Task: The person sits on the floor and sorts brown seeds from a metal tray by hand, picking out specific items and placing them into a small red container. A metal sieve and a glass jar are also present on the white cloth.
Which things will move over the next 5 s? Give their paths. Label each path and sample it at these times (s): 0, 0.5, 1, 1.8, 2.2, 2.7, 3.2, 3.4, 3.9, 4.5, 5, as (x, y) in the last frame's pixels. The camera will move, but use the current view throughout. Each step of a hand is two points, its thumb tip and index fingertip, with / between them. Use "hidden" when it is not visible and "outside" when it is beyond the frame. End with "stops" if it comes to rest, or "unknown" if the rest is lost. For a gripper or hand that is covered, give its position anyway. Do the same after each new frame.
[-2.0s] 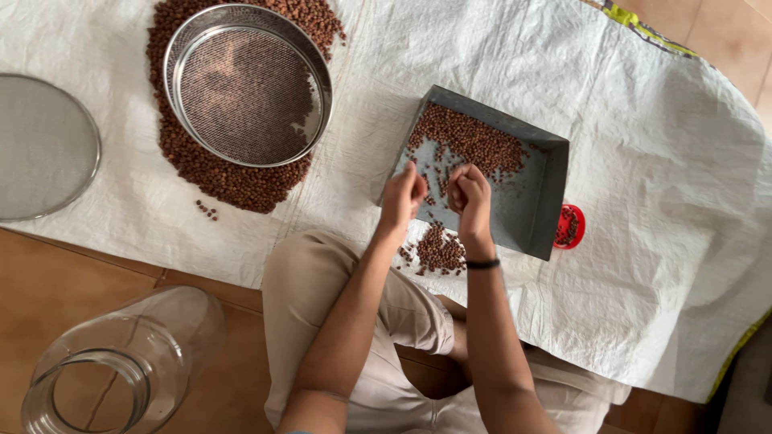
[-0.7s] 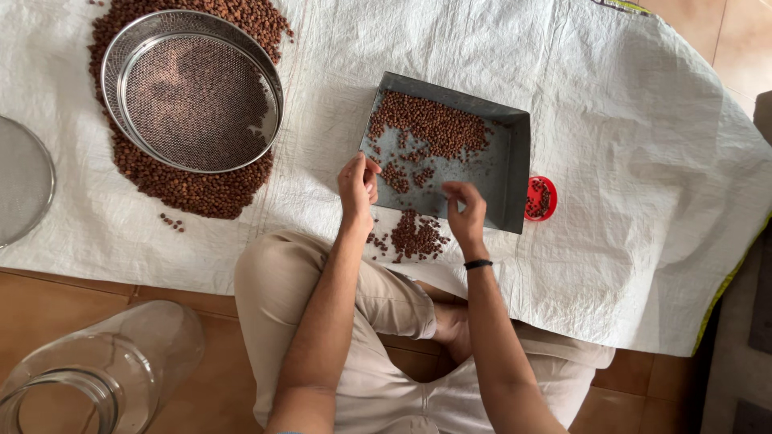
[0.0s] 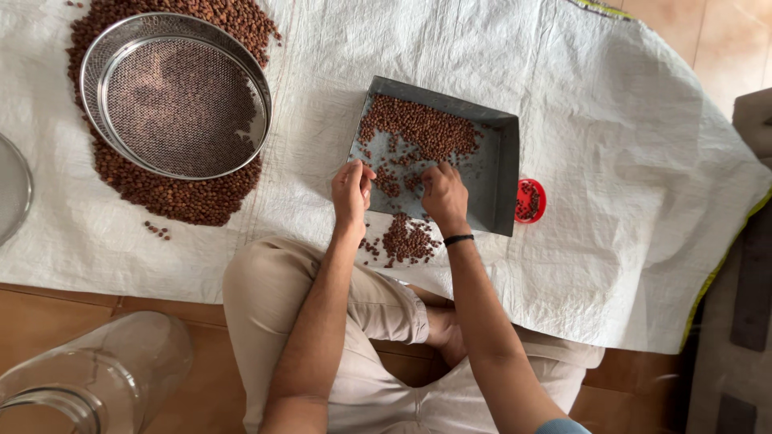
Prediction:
left hand: (357, 161)/(369, 176) (358, 162)/(371, 177) (360, 162)/(373, 177) (361, 161)/(375, 177) (363, 161)/(376, 178) (364, 161)/(377, 177) (368, 163)/(379, 179) (369, 164)/(380, 180) stops
right hand: (428, 181)/(425, 179) (441, 167)/(442, 164) (423, 171)/(423, 170) (427, 182)/(433, 182) (428, 185)/(435, 186) (431, 180)/(431, 178) (446, 184)/(447, 180) (456, 195)/(446, 196) (453, 187)/(453, 190) (444, 200)/(442, 200) (421, 183)/(417, 179)

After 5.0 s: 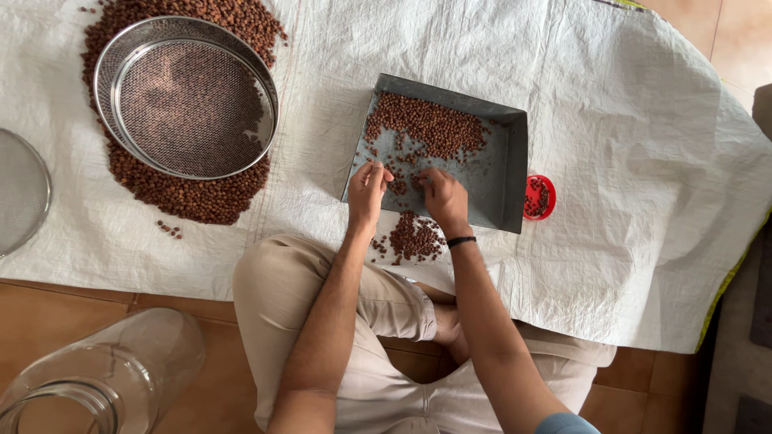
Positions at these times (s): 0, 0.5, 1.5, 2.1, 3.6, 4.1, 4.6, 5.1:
left hand: (379, 164)/(389, 181) (379, 165)/(388, 181) (379, 165)/(388, 180) (377, 164)/(388, 181) (378, 177)/(383, 196) (383, 178)/(388, 193) (368, 178)/(372, 169) (373, 183)/(382, 187)
right hand: (426, 180)/(423, 177) (419, 182)/(423, 179) (418, 187)/(419, 182) (411, 158)/(409, 156) (432, 192)/(432, 166) (446, 206)/(442, 185) (424, 195)/(416, 171) (415, 195)/(410, 178)

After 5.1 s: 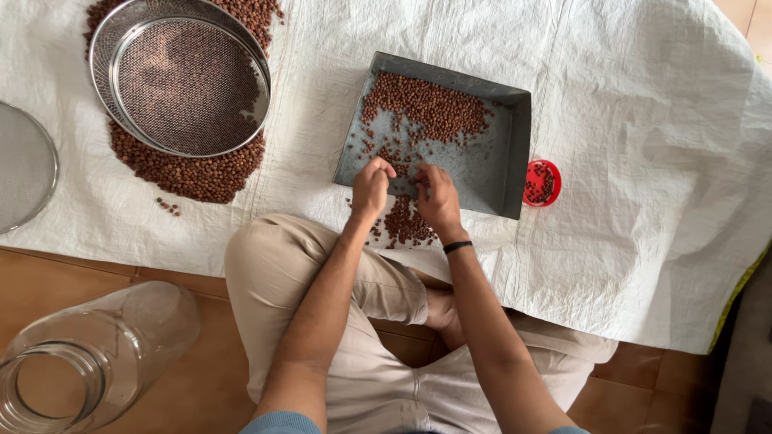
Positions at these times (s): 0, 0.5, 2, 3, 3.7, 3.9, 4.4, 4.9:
left hand: (382, 171)/(392, 174) (397, 193)/(401, 189) (386, 179)/(386, 167) (386, 177)/(385, 172) (392, 170)/(392, 166) (391, 172)/(392, 167) (365, 155)/(369, 159) (370, 157)/(379, 164)
right hand: (423, 183)/(418, 166) (418, 183)/(412, 177) (402, 168)/(400, 164) (399, 183)/(401, 177) (427, 188)/(424, 183) (410, 191)/(410, 183) (410, 185)/(410, 181) (400, 189)/(402, 188)

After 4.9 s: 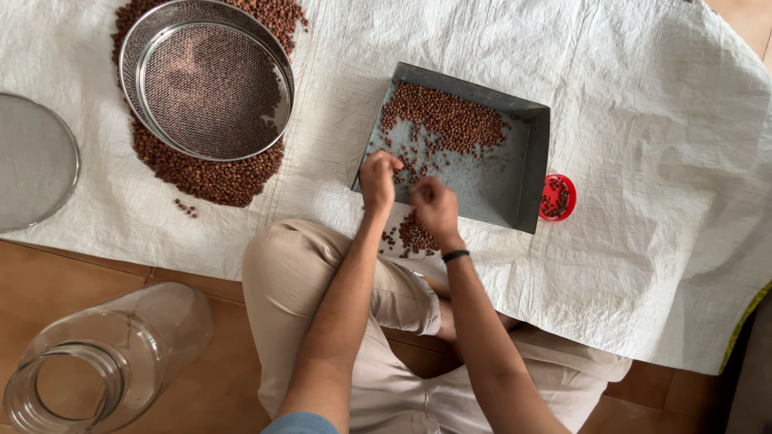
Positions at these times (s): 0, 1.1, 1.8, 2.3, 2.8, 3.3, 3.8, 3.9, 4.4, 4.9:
handful of brown seeds: hidden hidden hidden hidden (316, 151) (322, 151) (327, 152) (328, 151) (335, 152) hidden
left hand: (388, 158)/(397, 165) (395, 173)/(392, 155) (409, 160)/(427, 193) (355, 131)/(372, 158) (316, 135)/(320, 137) (320, 136)/(324, 134) (324, 136)/(329, 133) (326, 136)/(331, 132) (337, 137)/(343, 136) (425, 167)/(427, 201)
right hand: (417, 191)/(419, 190) (417, 177)/(413, 161) (428, 181)/(418, 166) (454, 193)/(458, 166) (445, 184)/(434, 154) (428, 185)/(411, 155) (452, 199)/(440, 177) (437, 208)/(424, 191) (401, 208)/(398, 206) (433, 197)/(431, 192)

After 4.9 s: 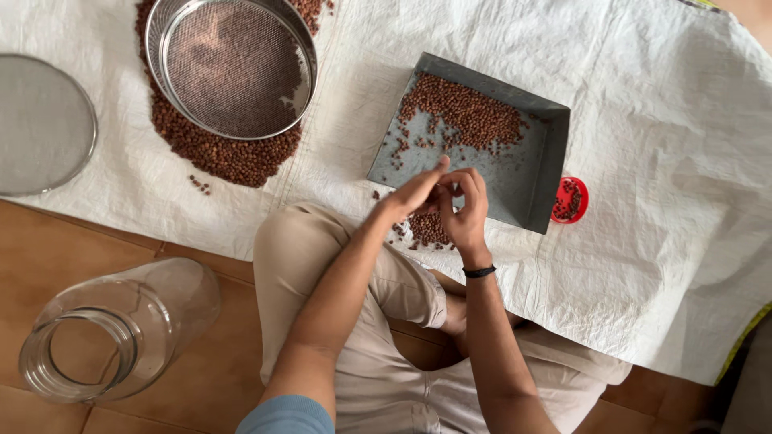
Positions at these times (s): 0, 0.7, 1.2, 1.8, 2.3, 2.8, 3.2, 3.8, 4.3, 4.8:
gray metal tray: (475, 142) (475, 142) (475, 142) (475, 142) (475, 142) (475, 142) (475, 142) (475, 142) (475, 142) (474, 124)
left hand: (442, 163)/(441, 198) (538, 291)/(530, 290) (497, 298)/(489, 299) (490, 301)/(481, 302) (488, 305)/(479, 305) (477, 304)/(470, 300) (470, 289)/(465, 279) (469, 295)/(464, 285) (469, 304)/(471, 296) (364, 147)/(356, 131)
right hand: (448, 193)/(446, 188) (491, 249)/(477, 252) (597, 231)/(593, 228) (654, 228)/(635, 204) (567, 299)/(566, 291) (535, 297)/(530, 290) (517, 301)/(513, 294) (516, 281)/(514, 272) (525, 207)/(542, 194) (516, 200)/(535, 194)

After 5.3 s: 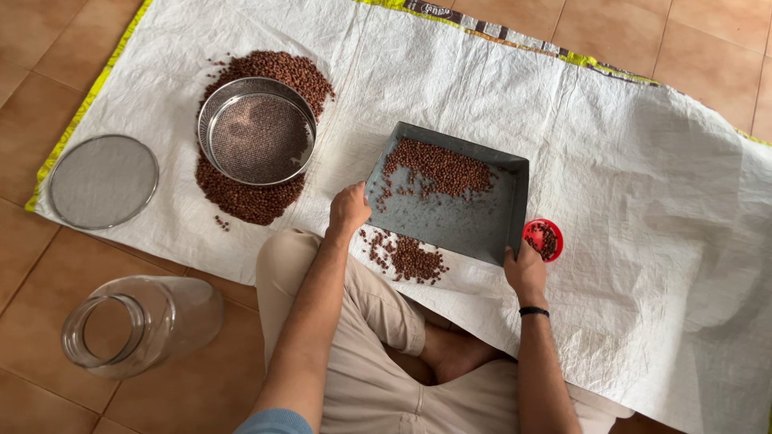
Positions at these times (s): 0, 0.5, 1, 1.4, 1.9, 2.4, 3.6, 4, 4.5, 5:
left hand: (365, 197)/(363, 189) (392, 197)/(399, 179) (400, 207)/(399, 188) (345, 151)/(347, 148) (348, 148)/(348, 144) (353, 151)/(355, 147) (358, 151)/(359, 146) (359, 153)/(361, 147) (363, 157)/(364, 153) (390, 175)/(391, 174)
right hand: (507, 247)/(516, 246) (491, 231)/(497, 216) (413, 219)/(425, 189) (411, 202)/(420, 174) (415, 200)/(413, 177) (394, 198)/(396, 191) (384, 215)/(381, 212) (384, 214)/(384, 212) (371, 214)/(369, 210) (420, 240)/(420, 236)

